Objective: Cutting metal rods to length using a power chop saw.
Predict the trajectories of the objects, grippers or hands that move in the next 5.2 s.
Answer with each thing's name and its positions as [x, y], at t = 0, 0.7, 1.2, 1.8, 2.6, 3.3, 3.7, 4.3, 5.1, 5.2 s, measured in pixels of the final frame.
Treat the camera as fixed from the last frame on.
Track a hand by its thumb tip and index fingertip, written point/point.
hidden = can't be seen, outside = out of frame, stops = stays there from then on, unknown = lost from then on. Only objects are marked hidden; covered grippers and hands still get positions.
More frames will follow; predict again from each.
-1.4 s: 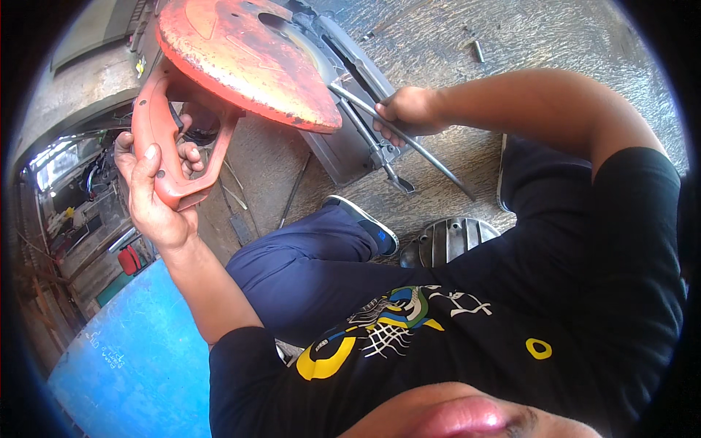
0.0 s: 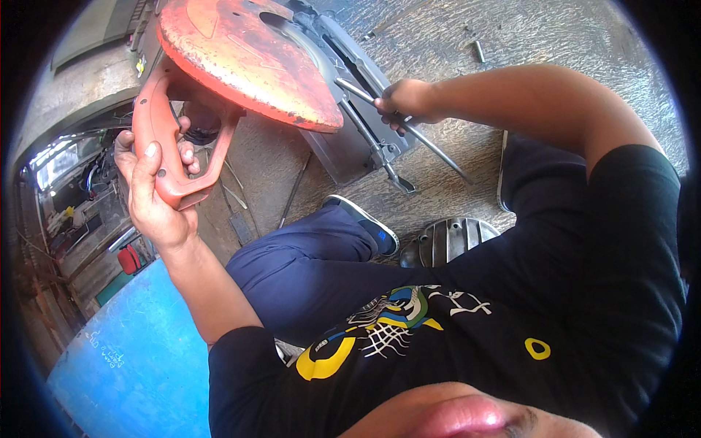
long metal rod: [405, 125] [403, 118] [405, 129] [403, 139] [406, 126] [404, 70] [397, 31] [405, 36] [403, 32] [401, 31]
right hand: [374, 103]/[384, 116] [371, 101]/[382, 109] [374, 110]/[383, 121] [372, 110]/[375, 132] [369, 113]/[384, 116] [374, 74]/[392, 76] [367, 56]/[377, 44] [371, 60]/[380, 49] [368, 58]/[377, 46] [365, 60]/[377, 45]

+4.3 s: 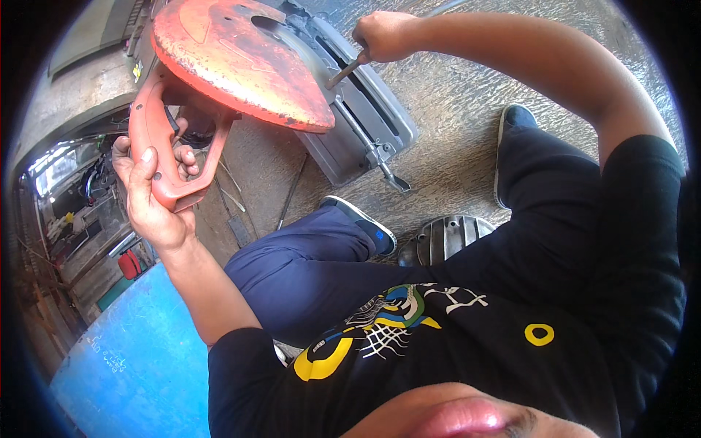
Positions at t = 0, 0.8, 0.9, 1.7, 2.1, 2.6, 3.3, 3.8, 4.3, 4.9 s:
long metal rod: [396, 35] [395, 31] [392, 30] [372, 27] [377, 29] [402, 37] [394, 30] [387, 29] [390, 31] [416, 33]
right hand: [363, 60]/[372, 49] [360, 58]/[369, 46] [357, 60]/[369, 45] [347, 52]/[359, 34] [352, 55]/[362, 39] [368, 64]/[377, 54] [361, 59]/[370, 46] [358, 59]/[368, 43] [361, 60]/[369, 45] [383, 41]/[402, 37]

